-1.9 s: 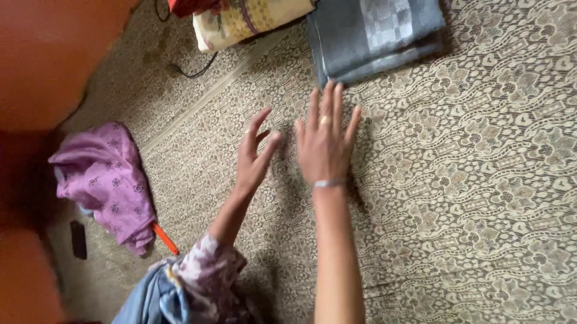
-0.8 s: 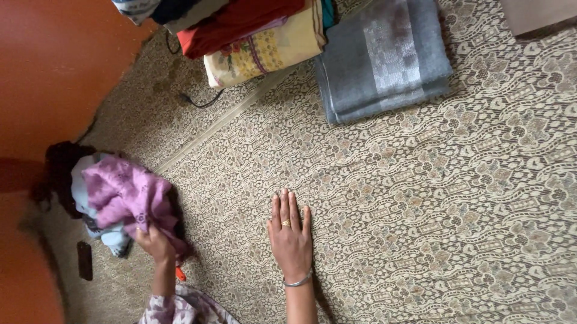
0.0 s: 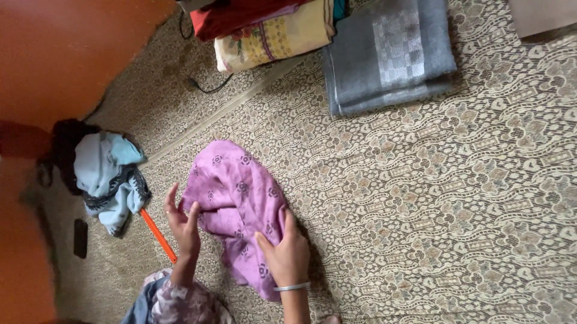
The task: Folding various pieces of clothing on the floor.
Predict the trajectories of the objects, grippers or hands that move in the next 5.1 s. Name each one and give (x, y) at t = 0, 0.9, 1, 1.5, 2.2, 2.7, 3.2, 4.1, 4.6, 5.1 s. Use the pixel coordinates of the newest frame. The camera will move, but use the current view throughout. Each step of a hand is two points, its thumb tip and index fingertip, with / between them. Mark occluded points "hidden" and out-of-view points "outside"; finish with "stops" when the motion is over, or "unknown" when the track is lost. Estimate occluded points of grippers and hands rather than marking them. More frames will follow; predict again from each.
pink floral-print garment: (239, 209) (309, 198) (308, 197) (311, 195) (308, 197) (303, 195) (304, 196) (277, 203) (265, 204) (302, 206)
left hand: (197, 202)/(176, 186) (208, 210)/(207, 200) (208, 209)/(208, 199) (230, 225)/(209, 201) (214, 225)/(212, 204) (200, 217)/(201, 209) (204, 214)/(203, 208) (189, 236)/(180, 192) (203, 219)/(201, 211) (197, 215)/(184, 199)
right hand: (256, 231)/(284, 207) (240, 218)/(248, 191) (277, 205)/(294, 180) (318, 224)/(329, 199) (341, 216)/(347, 196) (333, 232)/(329, 210) (313, 247)/(324, 204) (323, 212)/(384, 205) (312, 209)/(324, 193) (329, 216)/(379, 208)

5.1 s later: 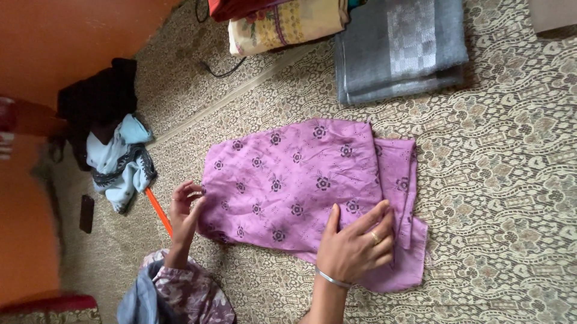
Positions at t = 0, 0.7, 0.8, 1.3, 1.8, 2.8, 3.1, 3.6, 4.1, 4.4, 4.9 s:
pink floral-print garment: (311, 193) (297, 199) (297, 199) (314, 200) (315, 196) (322, 200) (268, 191) (321, 196) (297, 189) (283, 186) (276, 197)
left hand: (205, 198)/(193, 181) (227, 213)/(239, 210) (231, 214)/(245, 207) (240, 212)/(251, 203) (208, 194)/(193, 179) (247, 257)/(232, 204) (314, 295)/(298, 262) (209, 194)/(203, 176) (196, 218)/(197, 219) (199, 202)/(172, 186) (210, 203)/(207, 194)
right hand: (337, 205)/(389, 200) (238, 213)/(240, 205) (259, 208)/(270, 196) (417, 254)/(424, 262) (334, 200)/(400, 195) (268, 206)/(258, 202) (213, 214)/(208, 206) (240, 235)/(242, 231) (314, 217)/(308, 211) (339, 221)/(341, 218) (284, 241)/(285, 243)

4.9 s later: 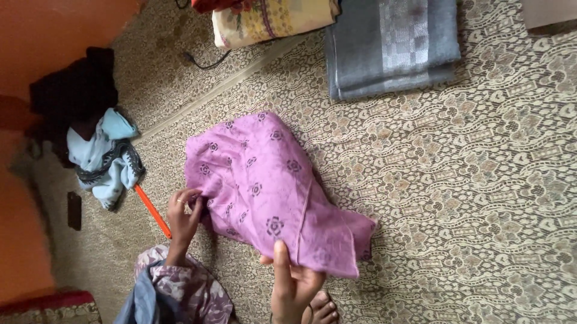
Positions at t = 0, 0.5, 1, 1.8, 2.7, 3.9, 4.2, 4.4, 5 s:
pink floral-print garment: (270, 193) (279, 190) (266, 166) (312, 171) (290, 182) (279, 181) (279, 182) (279, 182) (295, 176)
left hand: (201, 200)/(198, 191) (203, 202)/(189, 180) (146, 195)/(152, 180) (240, 231)/(235, 200) (199, 203)/(206, 211) (177, 202)/(167, 180) (245, 234)/(228, 203) (242, 224)/(243, 198) (206, 218)/(206, 203)
right hand: (284, 244)/(284, 245) (304, 245)/(302, 247) (263, 191)/(257, 185) (339, 211)/(373, 216) (208, 235)/(206, 228) (281, 232)/(302, 195) (281, 233)/(303, 196) (280, 234)/(301, 196) (317, 201)/(344, 182)

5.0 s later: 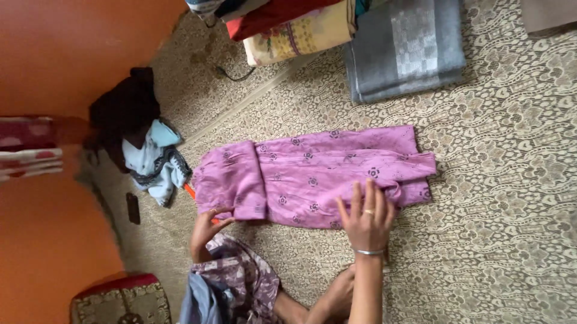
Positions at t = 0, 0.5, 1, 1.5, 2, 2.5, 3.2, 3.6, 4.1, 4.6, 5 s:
pink floral-print garment: (311, 178) (308, 163) (308, 174) (308, 191) (303, 192) (301, 191) (309, 192) (308, 188) (300, 189) (308, 185) (330, 186)
left hand: (233, 221)/(231, 208) (266, 207)/(259, 183) (265, 206)/(259, 187) (261, 192)/(253, 180) (274, 203)/(257, 164) (277, 209)/(269, 176) (259, 199)/(252, 183) (292, 215)/(282, 186) (265, 215)/(248, 193) (238, 199)/(209, 186) (237, 198)/(220, 184)
right hand: (334, 200)/(357, 182) (376, 189)/(383, 191) (336, 202)/(338, 183) (352, 185)/(355, 173) (341, 216)/(363, 180) (367, 230)/(370, 226) (403, 194)/(406, 189) (396, 202)/(402, 204) (348, 189)/(376, 187) (379, 191)/(390, 191) (397, 191)/(413, 194)

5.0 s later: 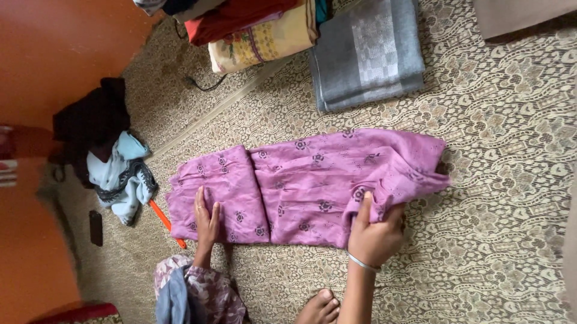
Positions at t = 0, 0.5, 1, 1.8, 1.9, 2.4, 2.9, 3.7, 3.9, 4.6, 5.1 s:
left hand: (217, 203)/(200, 187) (204, 202)/(180, 197) (180, 192)/(182, 196) (187, 194)/(171, 183) (220, 200)/(205, 185) (261, 206)/(242, 164) (261, 205)/(241, 165) (232, 204)/(226, 203) (226, 188)/(211, 172) (250, 223)/(257, 209) (256, 230)/(256, 212)
right hand: (371, 195)/(389, 197) (366, 194)/(384, 201) (367, 193)/(383, 199) (384, 196)/(403, 203) (415, 195)/(460, 216) (329, 187)/(348, 140) (357, 205)/(361, 192) (418, 200)/(425, 194) (411, 153)/(421, 147) (448, 207)/(471, 213) (289, 207)/(294, 177)

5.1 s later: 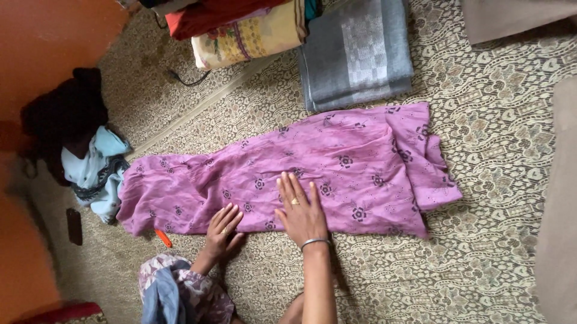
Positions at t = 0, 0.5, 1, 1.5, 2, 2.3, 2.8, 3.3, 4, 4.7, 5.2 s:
left hand: (242, 231)/(241, 213) (192, 208)/(185, 189) (164, 183)/(152, 174) (184, 202)/(180, 196) (223, 223)/(216, 202) (218, 208)/(210, 181) (209, 217)/(193, 198) (219, 206)/(205, 183) (177, 206)/(163, 190) (200, 200)/(181, 182) (234, 231)/(222, 203)
right hand: (274, 208)/(279, 177) (268, 202)/(287, 169) (252, 208)/(260, 178) (252, 211)/(260, 181) stops

